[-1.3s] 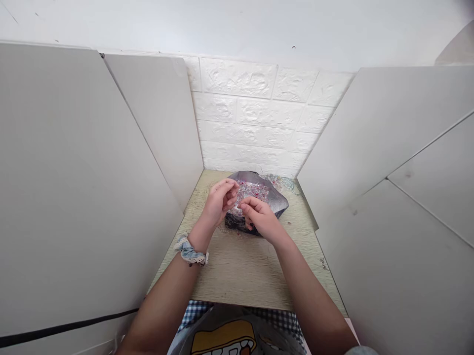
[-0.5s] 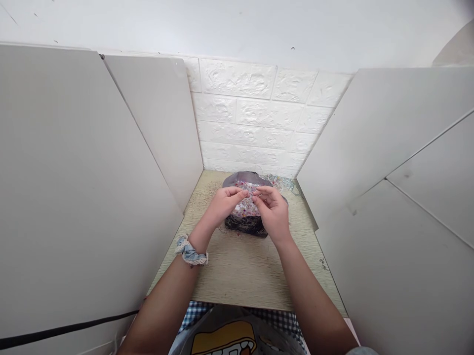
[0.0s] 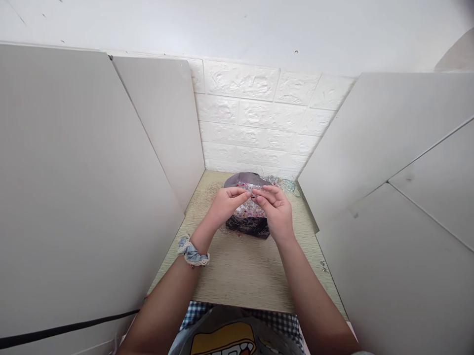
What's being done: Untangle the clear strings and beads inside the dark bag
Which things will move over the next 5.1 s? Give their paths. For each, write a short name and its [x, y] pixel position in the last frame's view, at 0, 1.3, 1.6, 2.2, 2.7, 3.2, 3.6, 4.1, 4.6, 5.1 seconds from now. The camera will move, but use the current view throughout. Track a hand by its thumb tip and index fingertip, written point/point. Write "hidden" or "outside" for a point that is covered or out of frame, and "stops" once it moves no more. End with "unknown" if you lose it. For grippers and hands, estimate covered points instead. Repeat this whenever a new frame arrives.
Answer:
left hand: [252, 194]/[253, 197] [253, 195]/[250, 201] [253, 196]/[251, 202] [253, 194]/[252, 200] [252, 192]/[249, 200] [250, 192]/[247, 199] [253, 194]/[248, 201] [255, 195]/[253, 204] stops
right hand: [258, 197]/[263, 189] [257, 198]/[262, 191] [255, 199]/[260, 192] [256, 199]/[260, 193] [255, 200]/[260, 193] [257, 199]/[261, 193] [256, 199]/[259, 193] [253, 200]/[256, 194] [253, 203]/[253, 191] [254, 201]/[250, 199]

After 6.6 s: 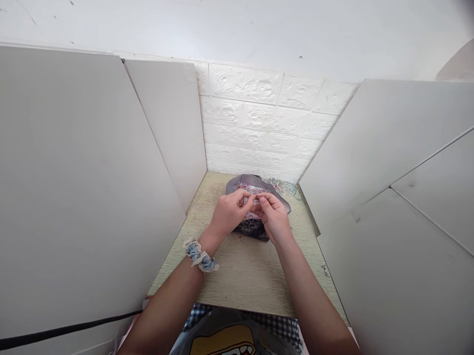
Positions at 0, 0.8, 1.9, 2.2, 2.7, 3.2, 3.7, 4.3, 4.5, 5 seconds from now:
clear string with small beads: [256, 198] [257, 198] [257, 198] [260, 200] [214, 195] [225, 169] [223, 140] hidden hidden hidden
left hand: [254, 198]/[251, 202] [254, 199]/[253, 203] [228, 195]/[220, 209] [223, 194]/[215, 209] [210, 183]/[210, 203] [201, 148]/[235, 174] [208, 129]/[219, 154] [204, 141]/[198, 168] [209, 133]/[207, 154] [238, 94]/[244, 102]
right hand: [261, 197]/[258, 197] [259, 199]/[256, 198] [309, 190]/[304, 195] [320, 196]/[316, 198] [318, 200]/[316, 196] [311, 195]/[306, 196] [309, 195]/[304, 197] [305, 190]/[300, 190] [304, 182]/[298, 183] [315, 138]/[305, 143]

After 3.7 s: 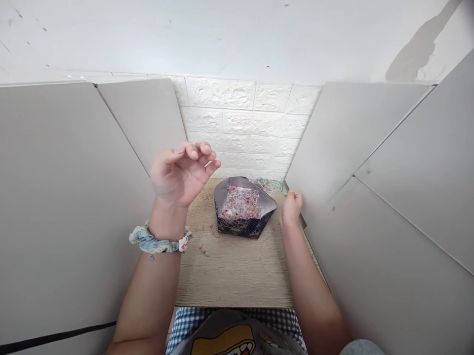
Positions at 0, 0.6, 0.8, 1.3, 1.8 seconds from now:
left hand: [181, 142]/[195, 163] [176, 153]/[177, 177] [181, 146]/[184, 164] [201, 111]/[208, 117] unknown
right hand: [292, 191]/[288, 194] [287, 187]/[283, 188] [284, 180]/[280, 181] [285, 140]/[278, 145] [269, 160]/[268, 172]

